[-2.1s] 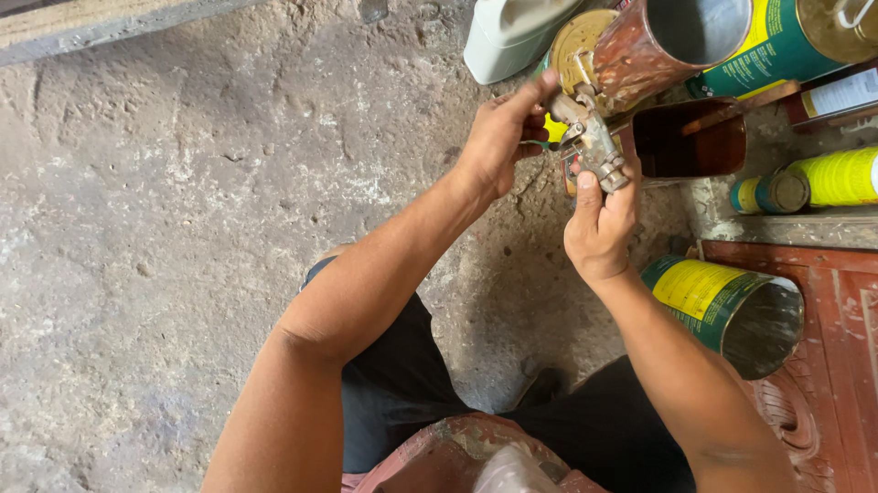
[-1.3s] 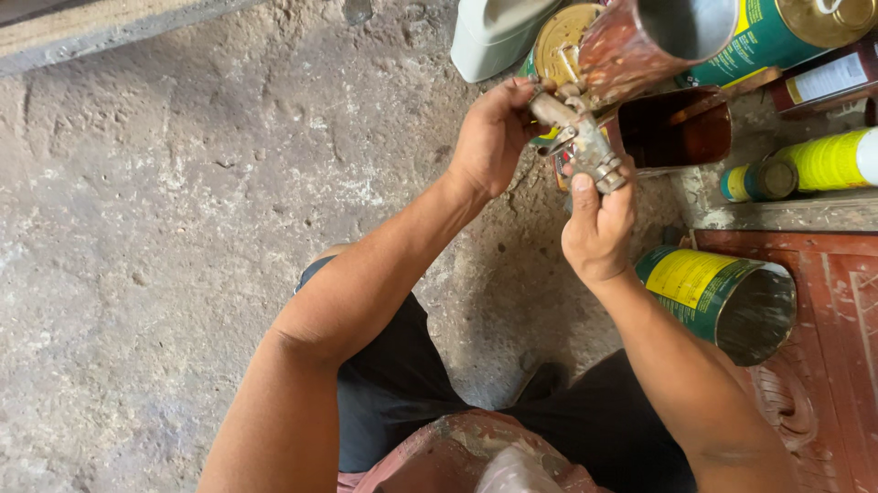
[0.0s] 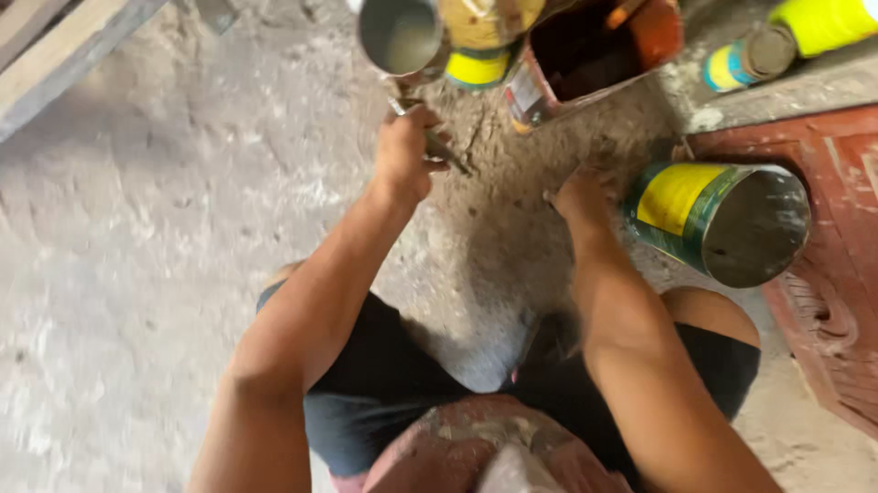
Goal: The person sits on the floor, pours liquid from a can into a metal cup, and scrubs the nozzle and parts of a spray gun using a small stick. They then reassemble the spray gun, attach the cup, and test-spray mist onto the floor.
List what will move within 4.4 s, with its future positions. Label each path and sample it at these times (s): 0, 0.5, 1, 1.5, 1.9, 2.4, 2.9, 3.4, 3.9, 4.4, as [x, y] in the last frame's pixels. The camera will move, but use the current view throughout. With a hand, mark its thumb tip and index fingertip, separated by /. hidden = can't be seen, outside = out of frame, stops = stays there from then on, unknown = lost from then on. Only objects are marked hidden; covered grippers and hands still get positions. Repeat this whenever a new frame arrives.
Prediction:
metal spray gun with paint cup: [409, 89] [486, 158] [510, 252] hidden hidden outside outside outside outside outside
round metal cup lid: hidden [751, 120] hidden hidden hidden hidden hidden outside outside outside
left hand: [429, 101]/[428, 94] [492, 198]/[476, 170] [492, 423]/[578, 327] unknown
right hand: [540, 173]/[598, 126] [685, 147]/[754, 29] unknown

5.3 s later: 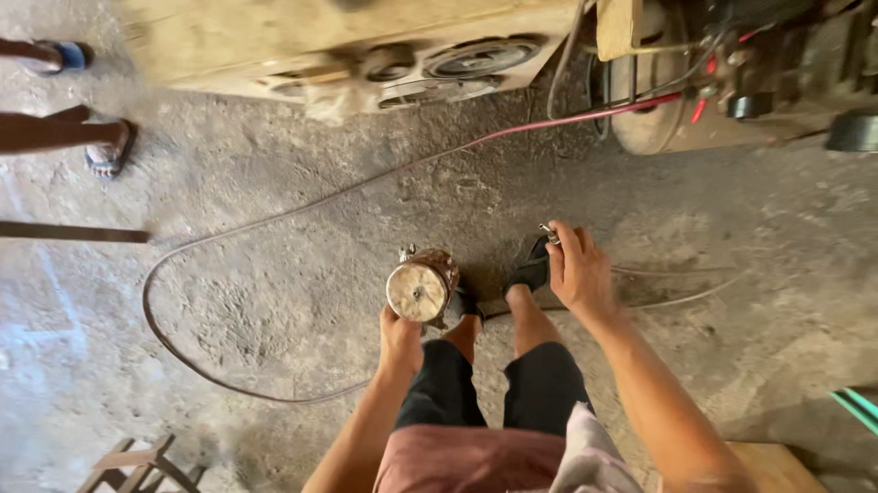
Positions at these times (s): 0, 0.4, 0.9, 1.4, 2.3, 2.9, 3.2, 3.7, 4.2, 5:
metal spray gun with paint cup: [423, 274] [342, 324] [247, 360] [206, 342] [236, 326] [243, 307] [203, 306] [170, 333] [198, 327] [178, 378]
round metal cup lid: [416, 292] [335, 304] [232, 338] [184, 292] [224, 279] [229, 261] [160, 269] [113, 311] [146, 300] [113, 348]
long red air hose: [148, 294] outside outside outside outside outside outside outside outside outside
small metal hose fitting: [547, 230] [496, 316] [407, 362] [286, 382] [281, 388] [263, 396] [383, 150] outside hidden hidden
left hand: [421, 296]/[420, 278] [348, 343]/[350, 331] [265, 377]/[258, 366] [248, 378]/[241, 355] [269, 362]/[263, 332] [275, 340]/[267, 318] [236, 329]/[232, 311] [200, 343]/[192, 325] [226, 337]/[217, 325] [210, 394]/[218, 387]
right hand: [547, 244]/[550, 222] [501, 330]/[505, 303] [418, 374]/[406, 346] [291, 387]/[280, 356] [294, 383]/[272, 373] [276, 397]/[274, 382] [389, 171]/[404, 172] [494, 25]/outside [455, 250]/[466, 207] [530, 177]/[541, 135]

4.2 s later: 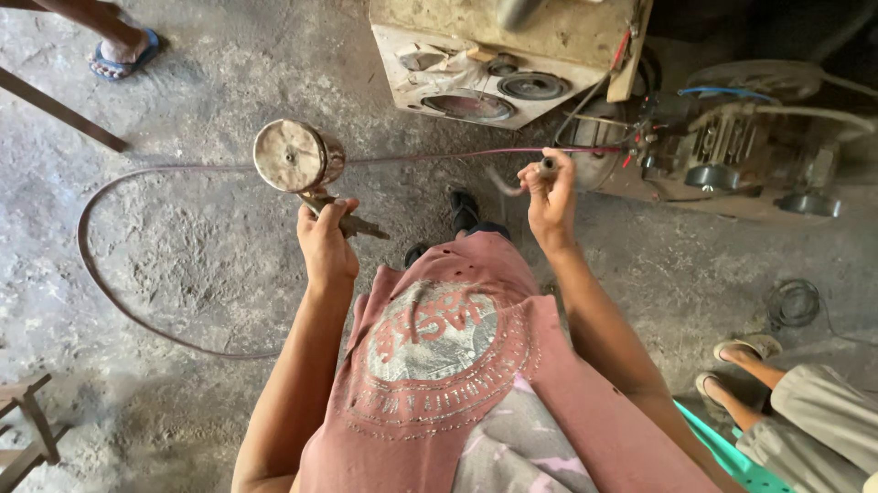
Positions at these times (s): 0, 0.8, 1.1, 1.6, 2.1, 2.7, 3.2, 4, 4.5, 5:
metal spray gun with paint cup: [316, 189] [316, 210] [306, 246] [257, 291] [200, 388] [193, 447] [260, 371] [745, 274] [752, 239] [519, 249]
round metal cup lid: [289, 155] [289, 169] [256, 195] [141, 292] [76, 379] [66, 473] [229, 322] [872, 264] [841, 221] [560, 191]
long red air hose: [82, 233] [120, 277] [142, 317] [171, 452] outside outside outside [423, 356] [500, 271] [306, 431]
left hand: [336, 202]/[326, 194] [336, 228]/[333, 229] [330, 256]/[325, 256] [264, 297]/[272, 286] [222, 385]/[231, 375] [209, 449]/[226, 426] [288, 394]/[261, 372] [577, 240]/[552, 220] [619, 163]/[617, 148] [531, 269]/[545, 264]
right hand: [532, 173]/[543, 151] [582, 143]/[590, 125] [485, 203]/[483, 180] [408, 287]/[386, 266] [352, 356]/[326, 336] [328, 390]/[317, 381] [338, 374]/[303, 363] [753, 333]/[707, 288] [775, 285]/[729, 267] [558, 298]/[528, 271]

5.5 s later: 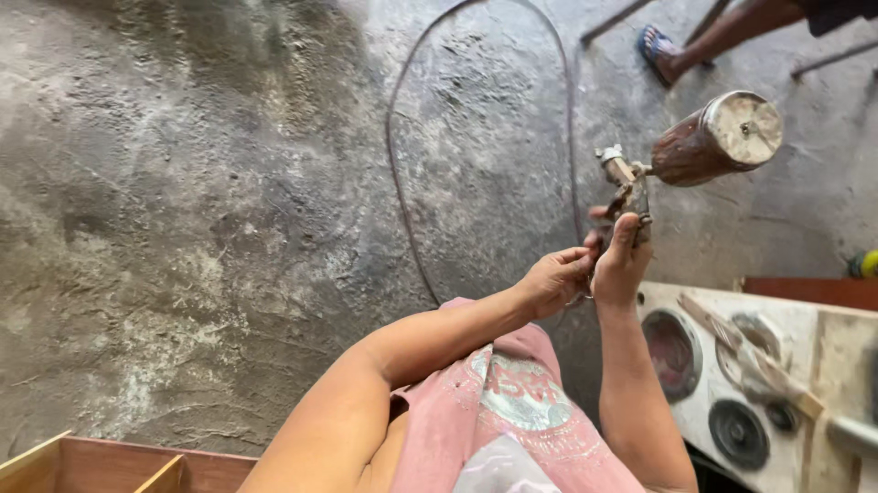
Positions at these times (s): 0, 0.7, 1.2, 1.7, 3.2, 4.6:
metal spray gun with paint cup: [645, 175] outside outside outside outside outside
round metal cup lid: [746, 129] outside outside outside outside outside
long red air hose: [398, 89] outside outside outside hidden outside
left hand: [590, 248]/[604, 247] outside outside outside outside outside
right hand: [633, 216]/[605, 216] outside outside outside outside outside

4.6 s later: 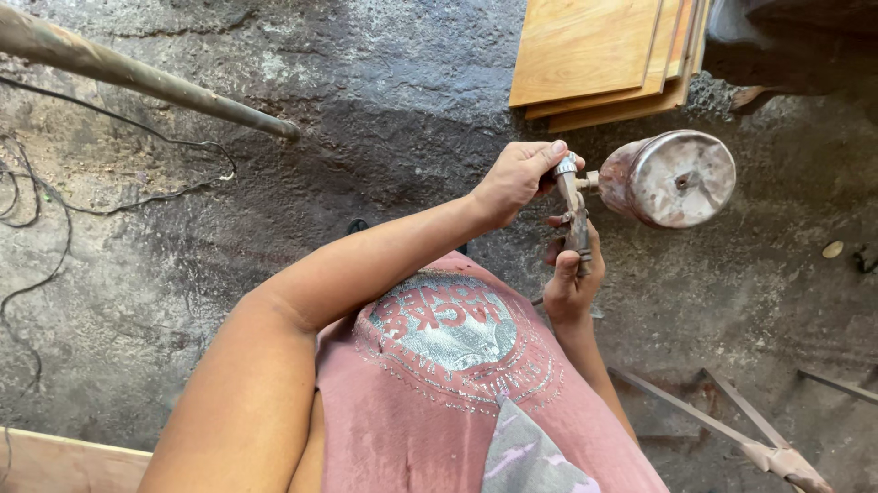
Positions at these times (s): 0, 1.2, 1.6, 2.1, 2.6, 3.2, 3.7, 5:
metal spray gun with paint cup: [590, 189] [701, 194] [701, 195] [655, 176] [635, 161] [701, 256] [665, 415] [612, 353]
round metal cup lid: [685, 179] hidden hidden hidden hidden hidden hidden [786, 378]
long red air hose: [538, 300] [550, 286] [542, 289] [539, 293] [540, 296] [537, 322] [477, 404] [454, 396]
left hand: [563, 144]/[579, 167] [597, 241]/[611, 250] [587, 250]/[595, 259] [582, 230]/[588, 248] [577, 238]/[589, 237] [592, 284]/[607, 286] [555, 385]/[559, 398] [510, 365]/[511, 370]
right hand: [574, 257]/[565, 216] [773, 200]/[675, 166] [770, 199]/[680, 160] [685, 180]/[626, 164] [649, 193]/[605, 180] [755, 280]/[668, 227] [703, 482]/[631, 378] [608, 413]/[577, 338]

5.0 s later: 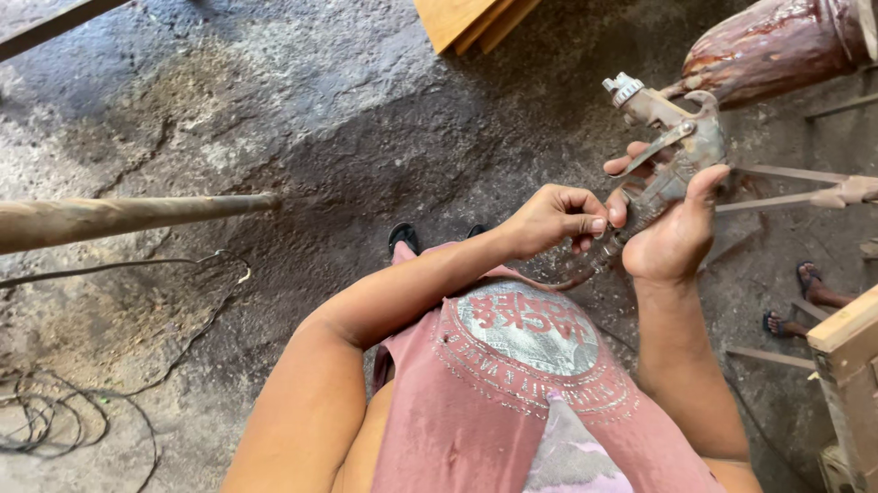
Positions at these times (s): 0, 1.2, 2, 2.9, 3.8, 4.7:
metal spray gun with paint cup: [700, 130] [601, 174] [616, 195] [633, 194] [648, 217] [785, 284]
round metal cup lid: [870, 25] [690, 82] [734, 118] [759, 134] [769, 187] outside
long red air hose: [576, 279] [562, 313] [542, 305] [546, 300] [564, 301] [695, 362]
left hand: [606, 222]/[608, 227] [583, 281]/[581, 275] [577, 281]/[584, 274] [581, 271]/[584, 274] [563, 222]/[558, 205] [746, 240]/[710, 239]
right hand: [732, 173]/[658, 146] [620, 222]/[584, 212] [645, 252]/[594, 228] [645, 254]/[609, 208] [619, 259]/[615, 258] [794, 327]/[748, 288]

